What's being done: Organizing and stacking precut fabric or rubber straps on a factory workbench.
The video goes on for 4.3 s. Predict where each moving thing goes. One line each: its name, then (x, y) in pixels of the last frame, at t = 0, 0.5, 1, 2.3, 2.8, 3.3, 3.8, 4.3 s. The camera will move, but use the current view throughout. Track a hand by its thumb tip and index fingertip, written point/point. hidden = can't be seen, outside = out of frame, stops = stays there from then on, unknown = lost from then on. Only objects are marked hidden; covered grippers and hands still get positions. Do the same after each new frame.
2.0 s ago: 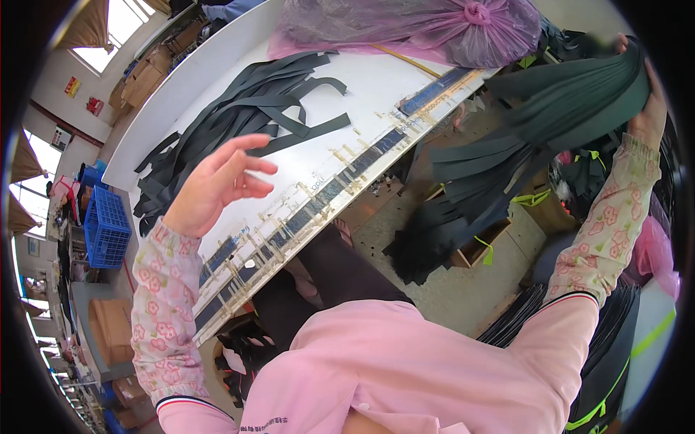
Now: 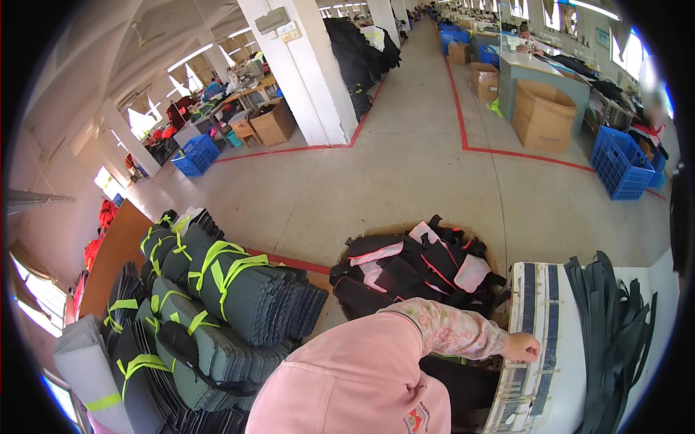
left hand: (534, 363)/(531, 362) (528, 364)/(525, 361) (527, 365)/(524, 361) (519, 358)/(518, 357) unknown

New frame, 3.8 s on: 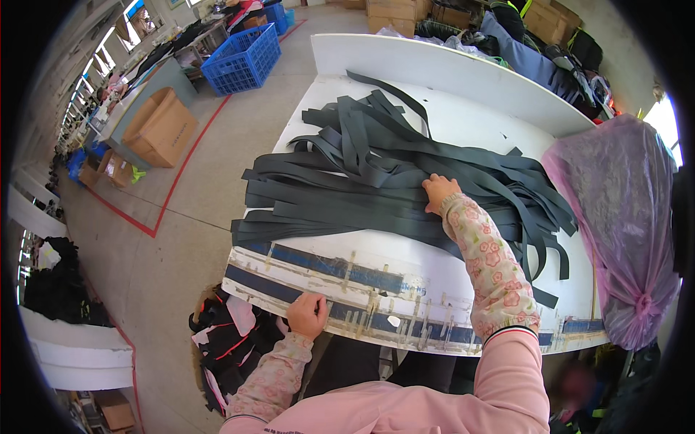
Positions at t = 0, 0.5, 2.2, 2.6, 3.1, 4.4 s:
right hand: (428, 211)/(425, 189) (434, 199)/(433, 181) (430, 225)/(424, 205) (424, 234)/(416, 202) (428, 223)/(419, 199) (439, 220)/(430, 197)

